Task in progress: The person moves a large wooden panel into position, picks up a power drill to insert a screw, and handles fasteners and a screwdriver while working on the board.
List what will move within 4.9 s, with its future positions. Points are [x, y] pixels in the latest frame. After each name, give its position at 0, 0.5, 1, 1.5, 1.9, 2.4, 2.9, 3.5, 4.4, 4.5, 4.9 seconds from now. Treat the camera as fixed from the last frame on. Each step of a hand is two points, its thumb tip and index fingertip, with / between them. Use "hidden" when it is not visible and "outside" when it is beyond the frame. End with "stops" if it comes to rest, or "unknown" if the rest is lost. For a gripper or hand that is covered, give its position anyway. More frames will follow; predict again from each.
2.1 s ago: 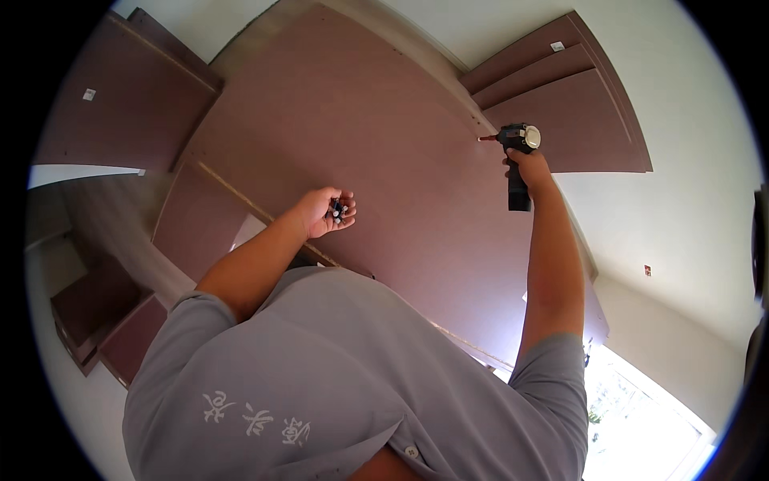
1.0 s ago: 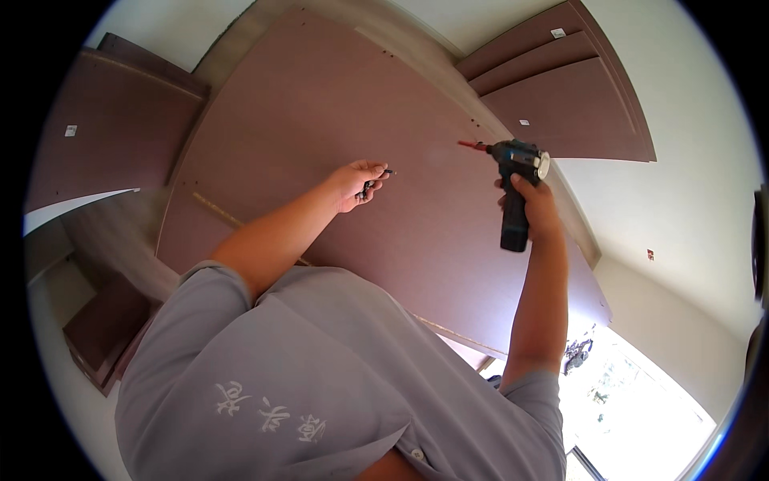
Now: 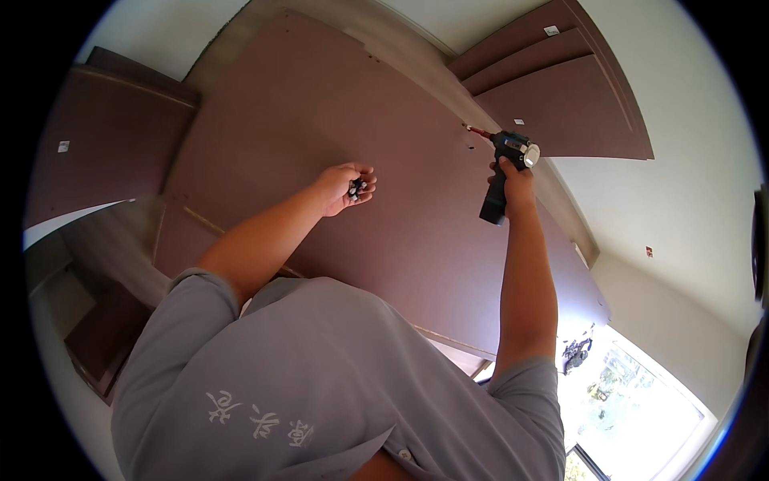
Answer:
cordless power drill: [507, 164] [518, 146] [523, 148] [455, 231] [457, 214] [510, 147] [511, 137] [469, 208] [405, 229] [401, 227] [406, 199]
handful of connector screws: [356, 189] [347, 210] [345, 205] [351, 197] [360, 208] [305, 224] [316, 219] [315, 210] [318, 197] [316, 197] [297, 191]
left hand: [359, 169]/[370, 171] [356, 188]/[362, 196] [355, 183]/[357, 187] [364, 174]/[366, 176] [375, 187]/[378, 185] [310, 207]/[319, 202] [322, 204]/[331, 202] [323, 186]/[317, 203] [337, 175]/[323, 190] [335, 170]/[324, 191] [311, 163]/[312, 179]
right hand: [500, 159]/[499, 157] [507, 141]/[507, 146] [514, 143]/[514, 145] [455, 233]/[446, 221] [449, 215]/[447, 207] [501, 140]/[501, 142] [500, 131]/[501, 135] [468, 209]/[457, 198] [401, 234]/[394, 222] [398, 232]/[390, 219] [409, 197]/[398, 189]

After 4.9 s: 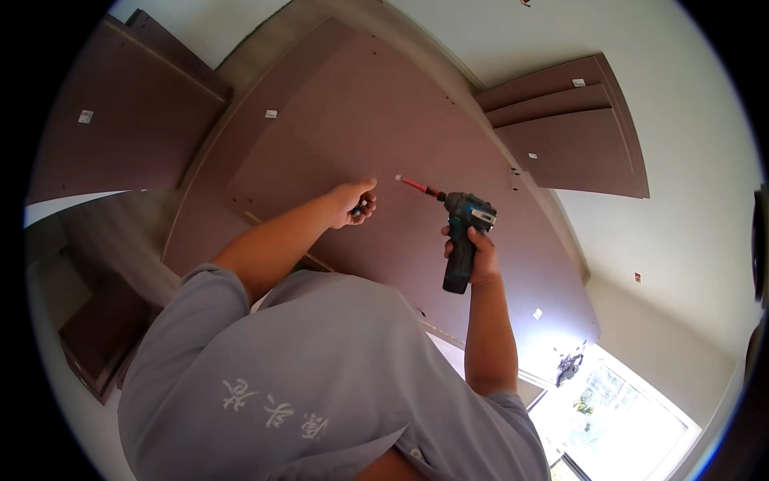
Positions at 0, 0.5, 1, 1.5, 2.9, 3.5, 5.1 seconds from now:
cordless power drill: [465, 228] [496, 123] [495, 109] [491, 153] [465, 158] [495, 107] [453, 197]
handful of connector screws: [358, 208] [329, 211] [331, 207] [345, 198] [353, 200] [332, 215] [316, 277]
left hand: [374, 183]/[373, 199] [334, 208]/[341, 199] [337, 203]/[344, 193] [346, 179]/[350, 184] [360, 188]/[366, 183] [341, 205]/[348, 196] [316, 260]/[320, 257]
right hand: [470, 227]/[456, 219] [487, 118]/[486, 122] [482, 106]/[485, 110] [485, 152]/[479, 147] [460, 155]/[457, 151] [482, 104]/[483, 108] [454, 191]/[446, 183]

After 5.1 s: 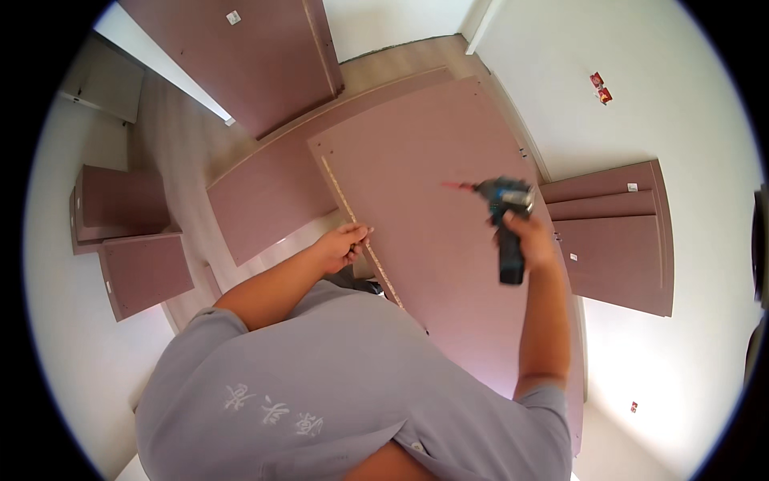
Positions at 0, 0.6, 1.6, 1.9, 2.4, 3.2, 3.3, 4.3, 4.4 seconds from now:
cordless power drill: [508, 216] [463, 243] [510, 99] [510, 100] [483, 136] [474, 161] [476, 157] [517, 88] [516, 87]
handful of connector screws: [356, 247] [392, 209] [369, 171] [386, 164] [392, 149] hidden hidden hidden hidden
left hand: [364, 231]/[369, 232] [407, 199]/[414, 207] [376, 165]/[385, 164] [388, 155]/[394, 154] [393, 142]/[397, 141] [415, 152]/[418, 151] [412, 152]/[416, 151] [390, 166]/[397, 166] [392, 164]/[398, 165]
right hand: [511, 208]/[505, 205] [456, 243]/[452, 237] [498, 98]/[503, 104] [499, 98]/[503, 104] [478, 131]/[476, 134] [468, 157]/[467, 158] [472, 151]/[471, 152] [507, 83]/[509, 91] [505, 83]/[508, 91]

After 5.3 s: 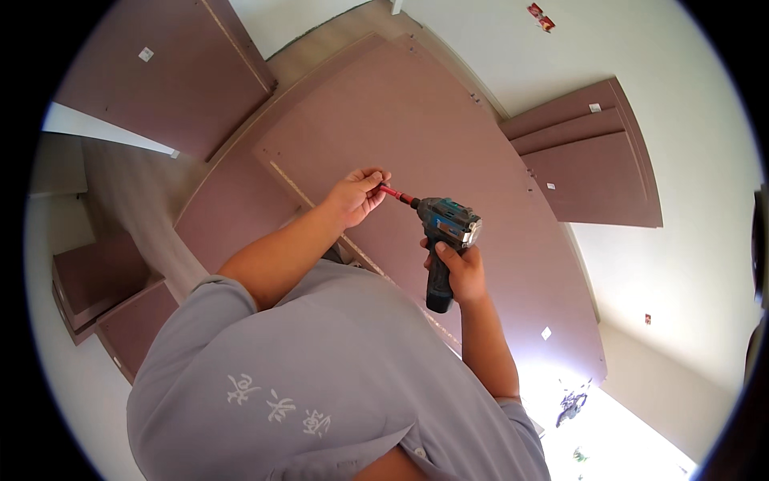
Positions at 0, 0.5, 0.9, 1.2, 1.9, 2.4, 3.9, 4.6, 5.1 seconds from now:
cordless power drill: [445, 238] [444, 256] [414, 234] [370, 193] [320, 149] [327, 146] [392, 449] [426, 450] [450, 469]
single connector screw: hidden hidden hidden hidden hidden hidden [564, 383] [564, 383] [538, 415]
left hand: [377, 175]/[380, 172] [385, 186]/[389, 183] [375, 193]/[376, 193] [300, 163]/[303, 165] [277, 191]/[282, 197] [279, 184]/[281, 190] [419, 351]/[419, 352] [539, 371]/[540, 367] [541, 378]/[539, 373]
right hand: [437, 246]/[432, 233] [439, 262]/[434, 246] [405, 241]/[405, 231] [359, 200]/[363, 196] [314, 163]/[329, 149] [316, 157]/[328, 151] [385, 447]/[388, 443] [426, 447]/[423, 445] [449, 468]/[446, 465]

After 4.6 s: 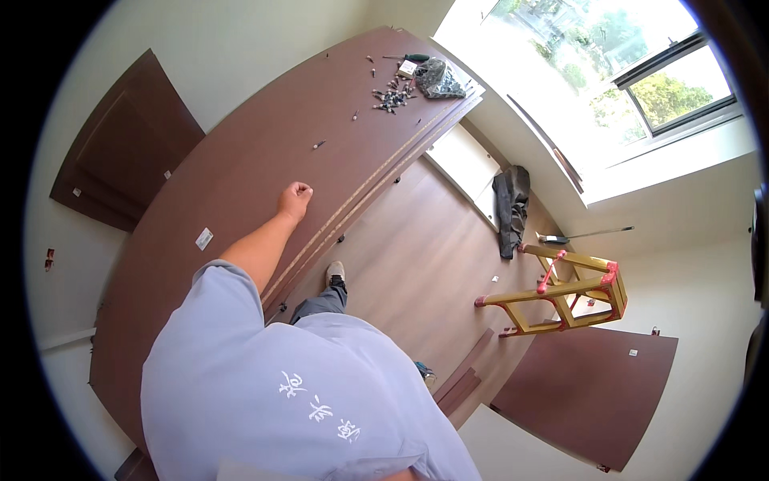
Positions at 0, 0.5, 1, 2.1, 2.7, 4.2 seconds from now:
cordless power drill: [423, 373] [467, 342] [449, 359] outside [154, 449] [152, 459]
single connector screw: [317, 146] [320, 232] [339, 371] outside outside hidden
left hand: [308, 192]/[305, 190] [332, 174]/[327, 176] [327, 343]/[329, 339] outside outside outside
right hand: [412, 378]/[415, 375] [457, 352]/[457, 348] [450, 372]/[436, 355] outside [155, 454]/[157, 450] [158, 465]/[154, 456]

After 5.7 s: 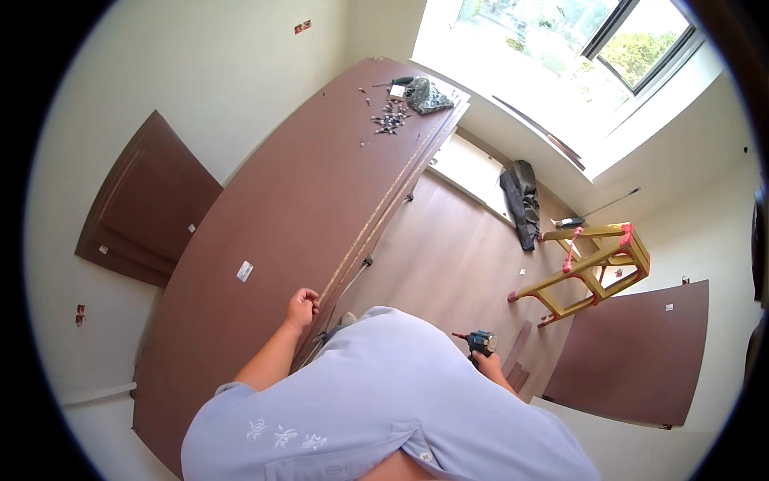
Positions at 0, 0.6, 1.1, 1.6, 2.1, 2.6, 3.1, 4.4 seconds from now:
cordless power drill: [481, 345] [518, 257] [536, 200] [519, 155] [495, 93] [480, 77] [437, 84] [326, 218]
plastic bag of screws: [427, 97] [427, 97] [427, 97] [427, 97] [427, 97] [427, 97] [427, 97] [502, 115]
left hand: [312, 301]/[318, 298] [351, 175]/[346, 177] [363, 166]/[351, 168] [366, 157]/[359, 161] [358, 176]/[350, 178] [365, 158]/[354, 160] [434, 76]/[431, 86] [318, 221]/[321, 236]
right hand: [474, 354]/[473, 352] [511, 306]/[509, 309] [535, 205]/[533, 207] [523, 161]/[521, 164] [495, 95]/[491, 96] [482, 77]/[476, 81] [454, 90]/[435, 77] [500, 96]/[505, 101]

